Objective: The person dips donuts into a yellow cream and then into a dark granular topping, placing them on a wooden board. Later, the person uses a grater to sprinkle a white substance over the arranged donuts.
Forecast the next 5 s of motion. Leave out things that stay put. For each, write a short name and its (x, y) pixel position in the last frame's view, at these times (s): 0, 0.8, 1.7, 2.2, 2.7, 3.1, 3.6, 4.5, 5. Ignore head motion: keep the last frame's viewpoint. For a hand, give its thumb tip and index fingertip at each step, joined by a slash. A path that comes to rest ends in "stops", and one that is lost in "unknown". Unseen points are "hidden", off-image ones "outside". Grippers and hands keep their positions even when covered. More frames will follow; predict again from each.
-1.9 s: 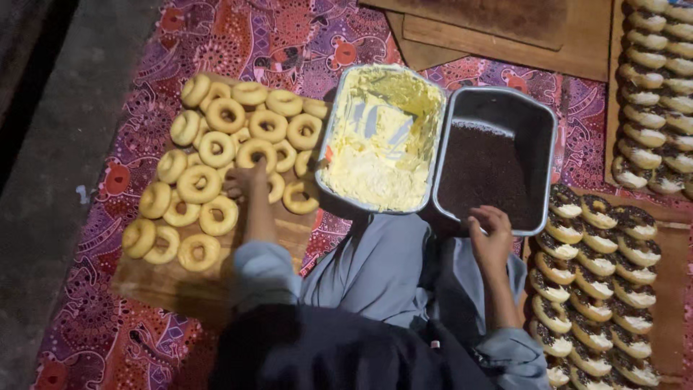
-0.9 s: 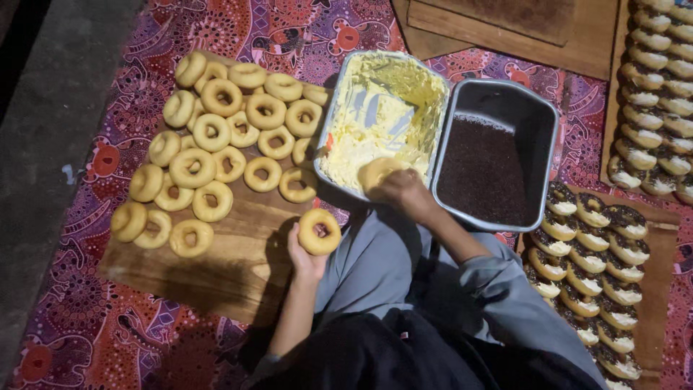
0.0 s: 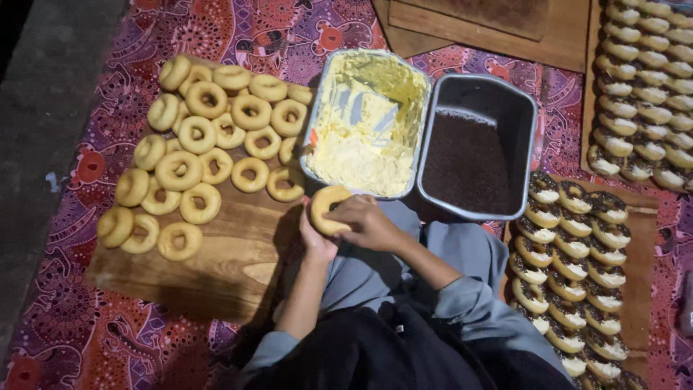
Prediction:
ring donut: (322, 220) (374, 219) (381, 229) (387, 227) (444, 282) (456, 179) (495, 219) (638, 362) (634, 357)
ring donut: (331, 209) (386, 209) (523, 260) (652, 384) (636, 385) stops
ring donut: (286, 183) (286, 183) (286, 183) (286, 183) (286, 183) (286, 183) (286, 183) (286, 183) (268, 192)
left hand: (307, 208)/(326, 200) (354, 204)/(374, 198) (354, 216)/(373, 211) (353, 216)/(373, 213) (422, 253)/(434, 254) (359, 230)/(369, 229) (358, 229)/(370, 224) (327, 222)/(342, 221) (264, 189)/(254, 188)
right hand: (346, 219)/(338, 200) (393, 235)/(395, 206) (551, 273)/(539, 258) outside (521, 299)/(498, 288) (447, 190)/(449, 176) (515, 224)/(499, 213) (659, 373)/(664, 378) (603, 330)/(610, 319)

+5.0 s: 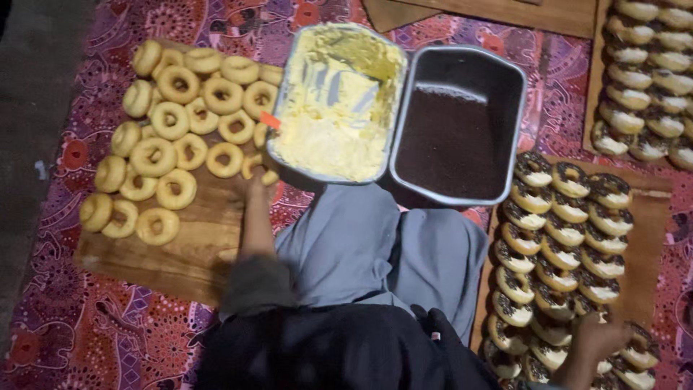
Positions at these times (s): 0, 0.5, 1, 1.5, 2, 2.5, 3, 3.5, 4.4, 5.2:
ring donut: (224, 160) (241, 155) (319, 207) (291, 183) (313, 150) (333, 200) (382, 189) (389, 176) (578, 277) (656, 326)
ring donut: (260, 168) (258, 166) (304, 207) (294, 195) (311, 189) (319, 195) (350, 202) (349, 191) (354, 208) (379, 222)
left hand: (255, 165)/(247, 163) (261, 170)/(243, 173) (293, 200)/(309, 193) (277, 189)/(297, 180) (290, 187)/(307, 176) (307, 187)/(327, 178) (326, 190)/(350, 183) (325, 182)/(350, 177) (329, 197)/(348, 193) (354, 208)/(375, 205)
right hand: (601, 312)/(609, 301) (475, 224)/(479, 210) (330, 217)/(330, 199) (311, 193)/(300, 183) (316, 181)/(311, 164) (346, 225)/(340, 204) (377, 214)/(381, 197) (405, 194)/(397, 168) (592, 294)/(592, 279) (605, 302)/(597, 289)

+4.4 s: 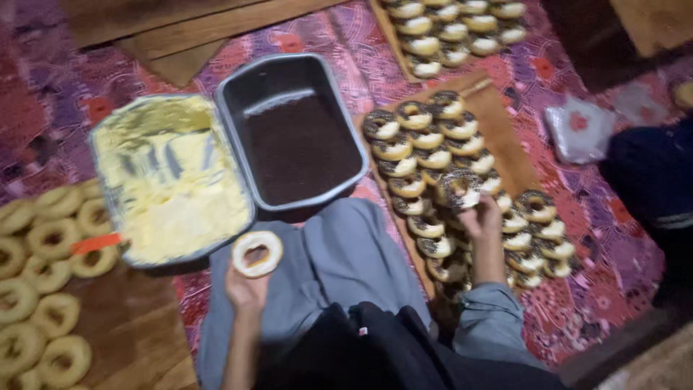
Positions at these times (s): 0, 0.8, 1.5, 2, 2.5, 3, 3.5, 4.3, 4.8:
ring donut: (459, 190) (526, 195) stops
ring donut: (257, 253) (278, 253) (302, 166) (397, 182) (521, 168) (512, 166) hidden hidden (513, 175)
ring donut: (65, 361) (65, 361) (65, 361) (65, 361) (65, 361) (65, 361) (65, 361) (88, 364) (229, 271)
ring donut: outside outside outside outside outside outside outside (138, 322) (229, 259)
left hand: (228, 258)/(245, 242) (252, 255)/(272, 239) (244, 263)/(254, 253) (221, 267)/(232, 256) (193, 269)/(209, 257) (181, 286)/(195, 272) outside (75, 370)/outside (188, 283)/(191, 272)
right hand: (480, 194)/(473, 182) (493, 193)/(484, 186) (298, 171)/(295, 161) (418, 178)/(405, 170) (539, 168)/(550, 160) (515, 177)/(516, 167) (417, 173)/(412, 162) (301, 231)/(293, 219) (236, 267)/(234, 242)

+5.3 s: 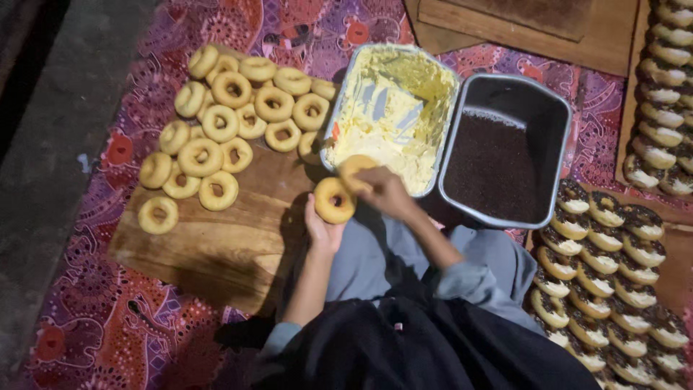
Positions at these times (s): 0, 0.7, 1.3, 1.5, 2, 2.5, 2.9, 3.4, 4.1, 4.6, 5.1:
ring donut: (335, 200) (343, 203) (380, 201) (385, 200) (367, 212) (380, 223) (427, 241) (463, 265) (472, 175) (641, 273) (684, 289)
ring donut: (358, 173) (367, 166) (408, 182) (445, 176) (479, 172) (650, 301) (681, 307) (661, 299) stops
left hand: (308, 197)/(328, 187) (317, 204)/(325, 188) (350, 192)/(374, 182) (353, 189)/(377, 182) (337, 202)/(357, 196) (343, 205)/(366, 199) (387, 221)/(402, 215) (423, 238)/(440, 245) (339, 220)/(357, 216) (328, 209)/(353, 208) (339, 204)/(357, 203)
right hand: (358, 196)/(355, 182) (356, 189)/(359, 171) (394, 212)/(408, 181) (439, 196)/(443, 175) (483, 178)/(477, 166) (668, 320)/(666, 310) (686, 322)/outside (560, 278)/(542, 268) (460, 183)/(466, 170) (646, 287)/(642, 278) outside

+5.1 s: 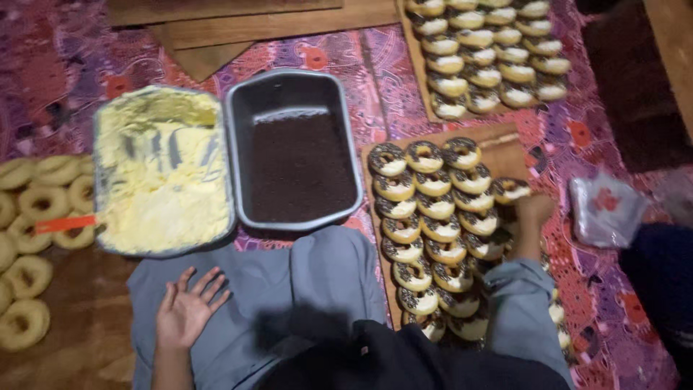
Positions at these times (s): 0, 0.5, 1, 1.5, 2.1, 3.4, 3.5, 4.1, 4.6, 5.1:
ring donut: (510, 191) (472, 202) stops
ring donut: (74, 232) (74, 232) (84, 240) (115, 257) (162, 285) (189, 270) (191, 263) (220, 279) (235, 282) (262, 283)
ring donut: (76, 246) (76, 246) (76, 246) (113, 256) (154, 268) (191, 258) (210, 256) (315, 188) (494, 174) (500, 162)
left hand: (168, 283)/(192, 270) (114, 291)/(127, 281) (85, 238)/(86, 253) (118, 257)/(114, 259) (132, 290)/(154, 266) (159, 263)/(186, 242) (165, 260)/(194, 240) (190, 276)/(220, 263) (201, 279)/(230, 263) (236, 276)/(261, 265)
right hand: (541, 183)/(544, 186) (375, 237)/(375, 221) (328, 247)/(324, 231) (295, 248)/(293, 228) (169, 280)/(160, 258) (212, 285)/(191, 256) (231, 273)/(211, 244) (319, 189)/(315, 180) (509, 183)/(517, 174) (501, 170)/(496, 171)

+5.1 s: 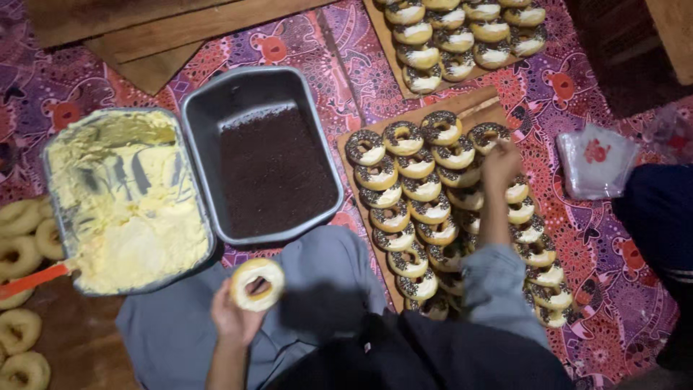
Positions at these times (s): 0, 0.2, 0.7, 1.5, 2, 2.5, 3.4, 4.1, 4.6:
ring donut: (257, 285) (302, 280) (276, 192) (475, 133) (475, 113) (495, 164) (495, 164) (495, 164) hidden
left hand: (229, 281)/(255, 267) (279, 259)/(295, 257) (210, 282)/(223, 275) (216, 284)/(231, 281) (222, 289)/(236, 286) (218, 289)/(234, 285) (262, 275)/(282, 273) (313, 281)/(317, 272) (313, 270)/(310, 266)
right hand: (490, 146)/(485, 148) (349, 230)/(333, 230) (276, 193)/(276, 180) (492, 136)/(496, 128) (481, 104)/(484, 97) (390, 110)/(398, 113) (402, 167)/(412, 166) (381, 267)/(393, 255) (371, 332)/(383, 310)

